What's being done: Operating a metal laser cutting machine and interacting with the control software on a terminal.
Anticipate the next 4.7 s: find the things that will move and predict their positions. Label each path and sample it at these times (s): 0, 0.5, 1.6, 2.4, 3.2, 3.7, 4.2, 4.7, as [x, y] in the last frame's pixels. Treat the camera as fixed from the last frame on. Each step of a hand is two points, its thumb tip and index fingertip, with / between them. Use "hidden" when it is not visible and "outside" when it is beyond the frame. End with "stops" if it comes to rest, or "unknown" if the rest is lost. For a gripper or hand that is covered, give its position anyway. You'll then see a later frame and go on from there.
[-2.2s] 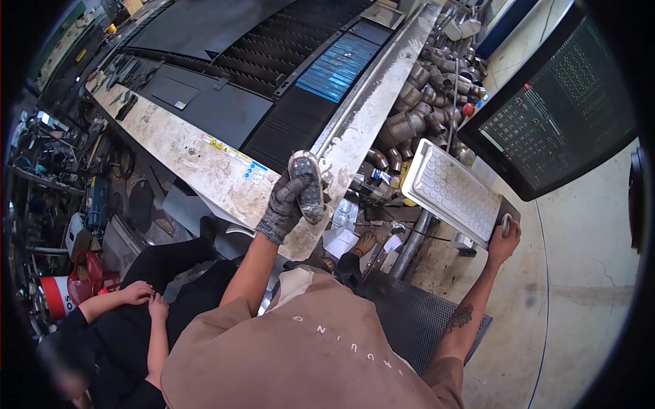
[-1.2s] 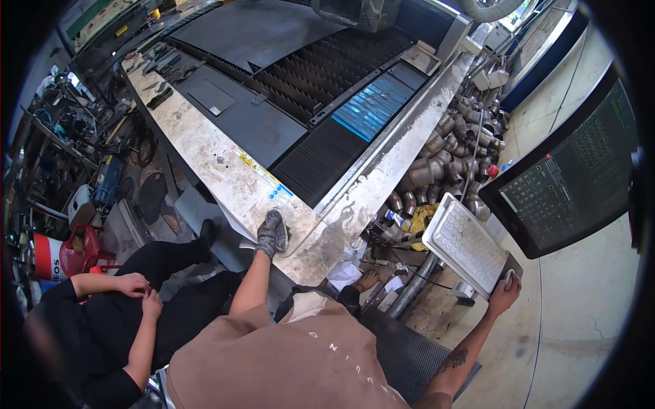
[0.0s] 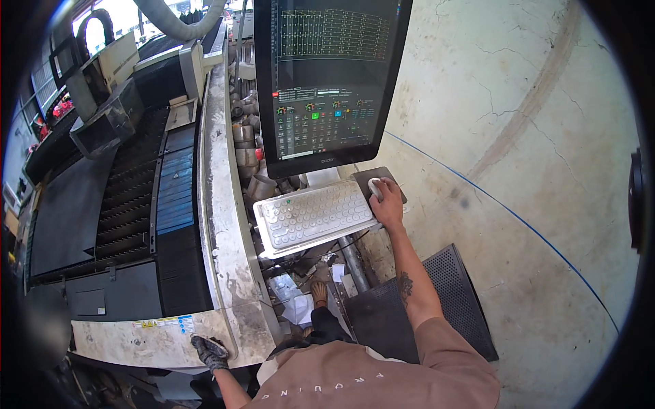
handheld machine remote control: [213, 348] [212, 347] [268, 395] outside outside [124, 399] [104, 358] [126, 378]
left hand: [194, 336]/[200, 337] [194, 336]/[199, 334] [231, 394]/[228, 393] outside outside [119, 394]/[126, 394] [95, 371]/[102, 373] [84, 370]/[88, 374]
right hand: [375, 197]/[377, 182] [374, 194]/[379, 178] [371, 195]/[378, 179] [324, 356]/[320, 351] outside/[186, 406] [118, 393]/[125, 391] [100, 355]/[104, 353] [123, 375]/[127, 371]

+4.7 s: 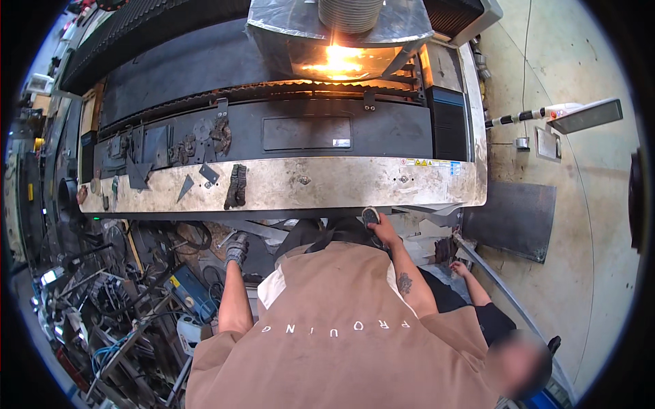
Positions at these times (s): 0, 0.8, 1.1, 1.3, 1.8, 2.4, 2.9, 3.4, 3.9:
handheld machine remote control: [372, 224] [384, 223] [380, 222] [375, 217] [368, 207] [368, 208] [369, 208] stops
left hand: [246, 233]/[247, 238] [284, 212]/[282, 217] [285, 209]/[282, 213] [285, 205]/[283, 208] [272, 211]/[268, 214] [280, 206]/[279, 209] [278, 205]/[277, 211] [283, 207]/[280, 210] [286, 212]/[283, 215]

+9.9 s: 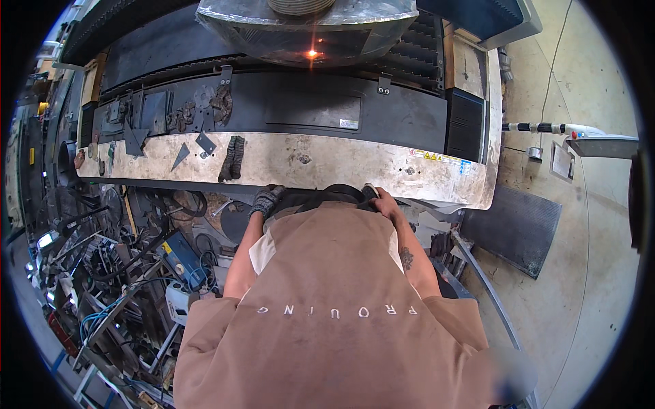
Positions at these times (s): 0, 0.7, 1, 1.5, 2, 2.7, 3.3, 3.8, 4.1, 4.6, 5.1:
handheld machine remote control: [370, 195] [370, 195] [371, 195] [370, 195] [370, 195] [369, 195] [371, 198] [355, 248] [349, 253] hidden hidden
left hand: [283, 187]/[279, 190] [282, 186]/[279, 190] [284, 188]/[279, 190] [283, 189]/[279, 190] [284, 189]/[280, 191] [282, 187]/[279, 191] [285, 189]/[280, 190] [269, 168]/[265, 176] [261, 181]/[261, 181] [261, 196]/[262, 198] [274, 191]/[274, 193]
right hand: [370, 201]/[372, 191] [370, 201]/[372, 192] [369, 201]/[371, 192] [369, 202]/[371, 192] [369, 202]/[370, 190] [369, 201]/[370, 190] [370, 204]/[371, 194] [352, 247]/[346, 243] [351, 253]/[347, 252] [344, 248]/[341, 248] [365, 244]/[362, 245]

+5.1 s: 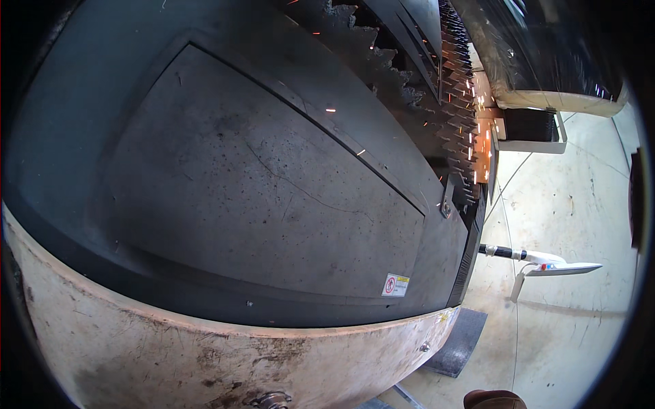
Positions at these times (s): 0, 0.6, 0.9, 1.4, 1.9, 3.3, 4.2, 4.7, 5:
handheld machine remote control: hidden hidden hidden hidden outside [411, 361] stops
left hand: [135, 349]/[136, 351] [133, 352]/[136, 356] [131, 347]/[135, 352] [114, 349]/[121, 356] [188, 292]/[122, 254] [188, 269]/[140, 238] [188, 269]/[137, 235] [193, 268]/[142, 237] [194, 268]/[139, 236]
right hand: outside outside outside [358, 406]/[350, 397] outside [417, 368]/[413, 356] stops

